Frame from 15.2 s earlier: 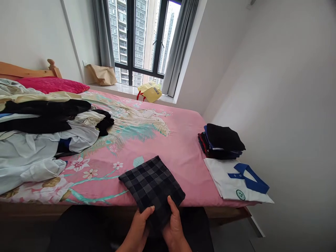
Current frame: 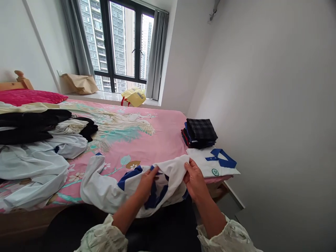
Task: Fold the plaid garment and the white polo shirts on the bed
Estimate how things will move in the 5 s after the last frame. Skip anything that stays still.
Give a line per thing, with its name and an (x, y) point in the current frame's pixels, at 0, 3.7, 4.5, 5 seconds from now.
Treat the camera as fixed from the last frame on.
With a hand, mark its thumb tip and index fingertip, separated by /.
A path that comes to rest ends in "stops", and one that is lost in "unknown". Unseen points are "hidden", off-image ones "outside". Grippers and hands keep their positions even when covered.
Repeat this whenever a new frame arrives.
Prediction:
white polo shirt with blue trim: (142, 186) (157, 150) (148, 170) (128, 169)
left hand: (158, 165)/(160, 171) (90, 124)/(93, 115) (115, 180)/(117, 175) (56, 175)/(60, 169)
right hand: (185, 162)/(184, 156) (221, 137)/(223, 128) (197, 162)/(196, 157) (179, 140)/(181, 139)

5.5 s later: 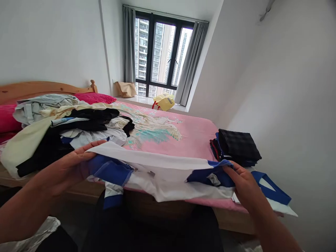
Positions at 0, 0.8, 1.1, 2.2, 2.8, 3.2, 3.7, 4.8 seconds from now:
white polo shirt with blue trim: (160, 175) hidden hidden (167, 139) (163, 206) (163, 206) (163, 201) (164, 201)

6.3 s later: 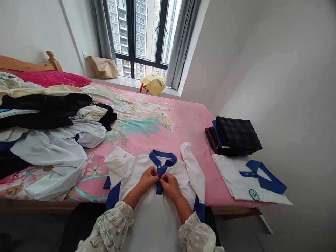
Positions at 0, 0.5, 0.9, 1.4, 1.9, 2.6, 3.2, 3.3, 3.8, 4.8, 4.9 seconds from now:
left hand: (158, 178)/(156, 175) (160, 182)/(159, 174) (154, 174)/(154, 173) (158, 168)/(160, 166) (158, 169)/(157, 169) (158, 169)/(157, 166) (158, 168)/(157, 165) (157, 169)/(157, 165) (159, 169)/(158, 167) (159, 166)/(162, 159) (156, 164)/(159, 160)
right hand: (161, 181)/(161, 181) (165, 171)/(163, 177) (163, 170)/(165, 169) (166, 170)/(165, 172) (162, 169)/(160, 169) (162, 171)/(161, 171) (161, 169)/(161, 170) (161, 169)/(160, 170) (161, 167)/(162, 169) (173, 168)/(170, 171) (176, 173)/(173, 176)

